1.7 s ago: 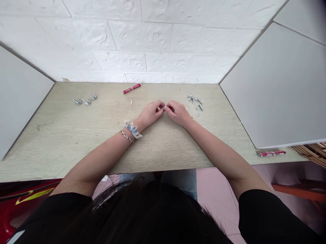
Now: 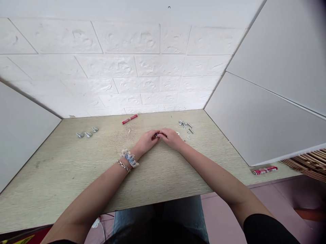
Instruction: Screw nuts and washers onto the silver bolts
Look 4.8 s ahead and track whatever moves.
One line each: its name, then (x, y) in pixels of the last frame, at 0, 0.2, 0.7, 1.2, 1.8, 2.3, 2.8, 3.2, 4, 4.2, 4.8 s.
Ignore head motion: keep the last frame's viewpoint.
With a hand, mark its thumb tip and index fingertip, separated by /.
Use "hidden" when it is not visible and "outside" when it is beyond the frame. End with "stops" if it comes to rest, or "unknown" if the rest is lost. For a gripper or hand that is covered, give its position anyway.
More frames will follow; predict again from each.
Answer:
silver bolt: (156, 136) (157, 134) (156, 134) (154, 132) (150, 129) (155, 132) stops
left hand: (158, 137)/(162, 134) (158, 138)/(162, 133) (158, 138)/(162, 133) (156, 135)/(157, 133) (154, 130)/(154, 132) (157, 134)/(157, 129) stops
right hand: (158, 135)/(159, 137) (158, 135)/(160, 138) (157, 136)/(159, 137) (160, 135)/(158, 136) (164, 137)/(164, 137) (163, 139)/(161, 139) (161, 135)/(160, 135) (161, 133)/(160, 132) (162, 134)/(158, 132) stops

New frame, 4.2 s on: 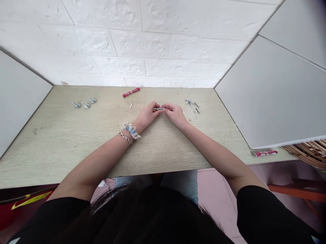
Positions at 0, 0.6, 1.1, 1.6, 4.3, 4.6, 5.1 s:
left hand: (161, 111)/(160, 108) (160, 110)/(160, 107) (161, 111)/(162, 107) (162, 114)/(165, 111) (164, 113)/(166, 112) (163, 113)/(165, 115) (161, 113)/(162, 116)
right hand: (163, 110)/(160, 107) (162, 112)/(160, 108) (163, 111)/(162, 108) (165, 110)/(162, 108) (177, 125)/(178, 80) (162, 122)/(162, 109) (159, 111)/(159, 109)

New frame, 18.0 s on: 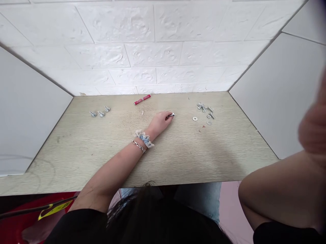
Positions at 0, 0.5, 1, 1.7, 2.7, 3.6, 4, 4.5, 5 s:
small silver nut: (173, 114) (173, 115) (174, 113) (174, 119) stops
left hand: (172, 117)/(172, 122) (173, 117)/(172, 122) (173, 118)/(176, 117) (172, 121)/(172, 115) (171, 122)/(171, 117) stops

